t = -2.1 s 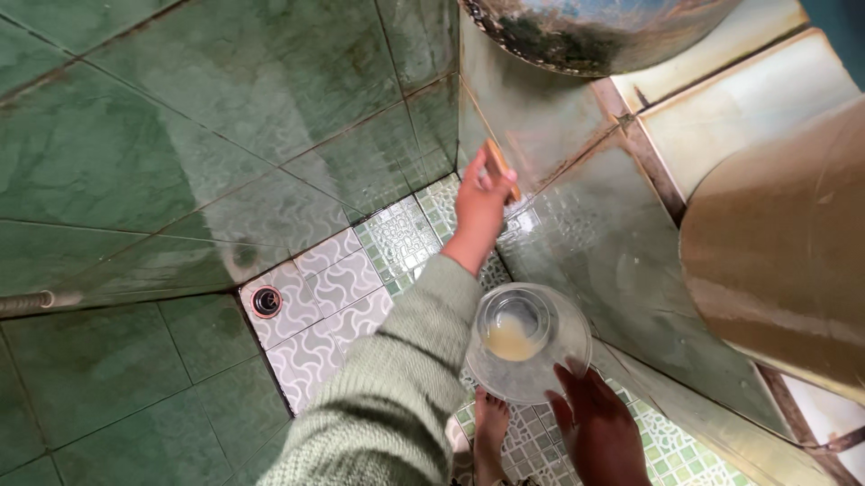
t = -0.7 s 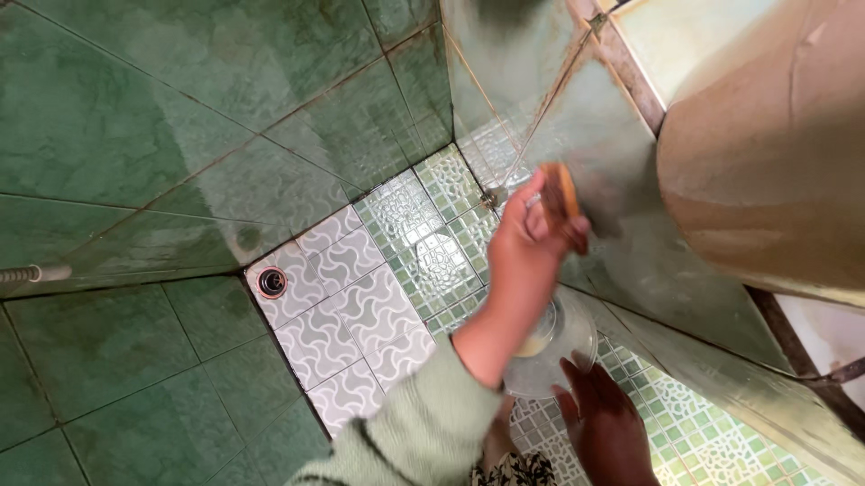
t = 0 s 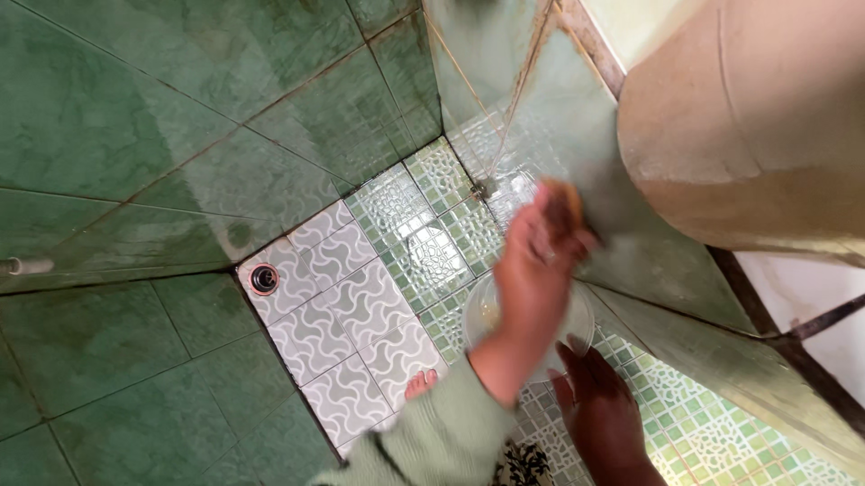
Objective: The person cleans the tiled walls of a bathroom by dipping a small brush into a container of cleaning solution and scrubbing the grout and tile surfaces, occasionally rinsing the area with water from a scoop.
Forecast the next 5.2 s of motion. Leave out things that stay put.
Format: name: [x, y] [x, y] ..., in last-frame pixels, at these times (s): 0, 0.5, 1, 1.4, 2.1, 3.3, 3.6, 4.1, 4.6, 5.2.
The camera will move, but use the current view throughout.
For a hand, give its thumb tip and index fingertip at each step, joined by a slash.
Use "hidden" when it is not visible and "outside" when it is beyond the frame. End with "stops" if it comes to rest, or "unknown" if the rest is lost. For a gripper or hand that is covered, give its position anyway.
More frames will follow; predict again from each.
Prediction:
small wooden scrub brush: [564, 213] [582, 247] [582, 282] [560, 254] [469, 282] [344, 295] [387, 186] [483, 163] [483, 121] [492, 143]
clear round plastic container: [524, 321] [508, 317] [506, 326] [506, 308] [473, 270] [378, 272] [387, 250] [405, 243] [408, 248] [420, 243]
left hand: [581, 242]/[548, 192] [604, 278]/[564, 226] [604, 307]/[572, 260] [570, 269]/[537, 224] [453, 311]/[449, 275] [321, 300]/[331, 282] [331, 266]/[347, 259] [353, 263]/[379, 255] [359, 267]/[380, 270] [386, 264]/[395, 261]
right hand: [553, 376]/[564, 350] [557, 380]/[565, 362] [549, 393]/[556, 368] [538, 374]/[548, 345] [489, 333]/[502, 310] [352, 319]/[339, 277] [409, 205]/[391, 169] [493, 186]/[499, 171] [488, 130]/[500, 123] [503, 161]/[508, 152]

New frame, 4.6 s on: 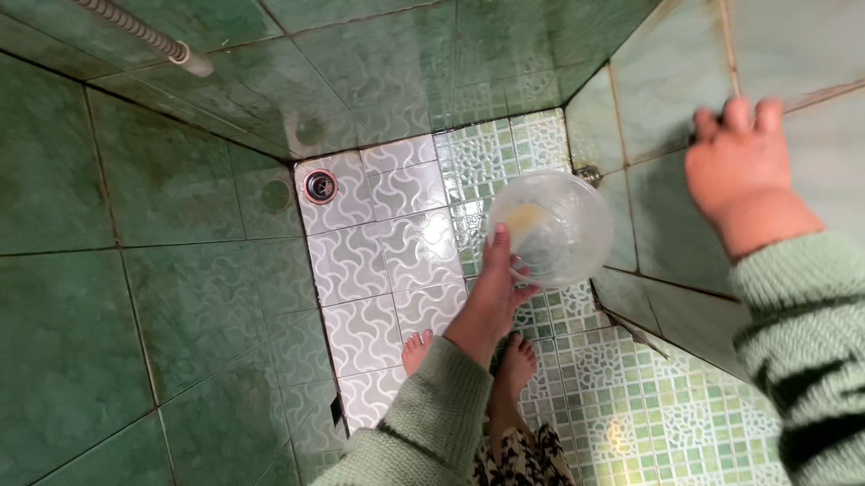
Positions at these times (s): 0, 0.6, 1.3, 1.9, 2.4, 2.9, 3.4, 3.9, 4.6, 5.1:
small wooden scrub brush: [703, 130] [689, 156] [836, 210] outside [804, 298] [663, 239] hidden hidden hidden hidden
clear round plastic container: [550, 228] [566, 228] [573, 238] [648, 297] [677, 296] [635, 239] outside outside outside outside
left hand: [499, 228]/[494, 235] [527, 236]/[517, 233] [529, 248]/[522, 238] [589, 300]/[575, 274] [609, 296]/[603, 280] [567, 253]/[552, 208] outside/[422, 10] outside outside outside
right hand: [708, 142]/[718, 139] [695, 181]/[698, 172] [795, 238]/[799, 233] outside [842, 415]/[835, 391] [672, 252]/[667, 188] unknown

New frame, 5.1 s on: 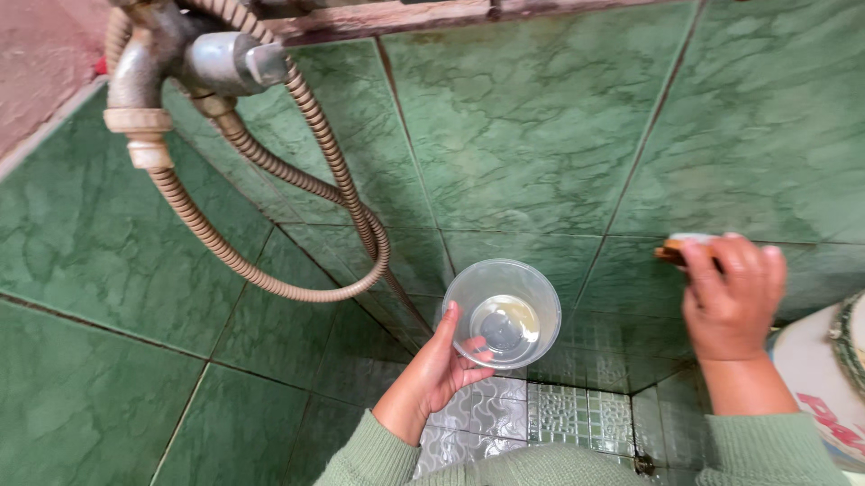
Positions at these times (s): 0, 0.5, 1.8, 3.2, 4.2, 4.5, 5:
small wooden scrub brush: [687, 248] [463, 227] [603, 199] [594, 160] [598, 190] [718, 182] [626, 266]
clear round plastic container: [501, 313] [461, 319] [470, 327] [494, 330] [512, 326] [508, 327] [518, 328]
left hand: [450, 307]/[465, 316] [413, 322]/[431, 328] [418, 326]/[447, 330] [441, 326]/[471, 334] [457, 320]/[477, 325] [456, 316]/[483, 324] [468, 319]/[487, 331]
right hand: [692, 263]/[681, 245] [481, 244]/[455, 224] [604, 198]/[625, 174] [603, 188]/[606, 147] [617, 206]/[610, 179] [734, 198]/[752, 164] [637, 279]/[624, 251]

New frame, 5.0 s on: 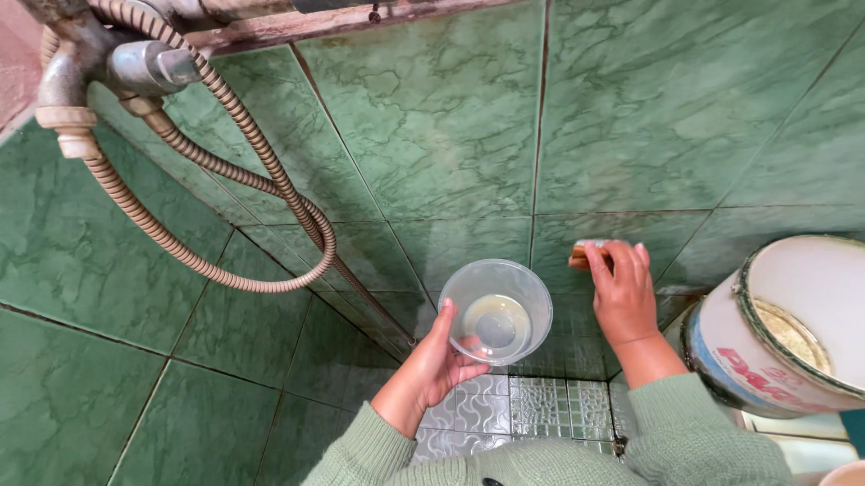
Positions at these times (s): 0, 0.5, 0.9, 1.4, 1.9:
small wooden scrub brush: [595, 252] [558, 215] [543, 202] [530, 266] [489, 245]
clear round plastic container: [495, 312] [489, 313] [472, 318] [470, 321] [468, 325]
left hand: [447, 302]/[467, 315] [440, 303]/[451, 317] [423, 313]/[437, 323] [421, 316]/[437, 329] [420, 320]/[443, 333]
right hand: [605, 265]/[591, 239] [566, 228]/[552, 209] [556, 227]/[554, 190] [550, 279]/[524, 254] [503, 264]/[483, 242]

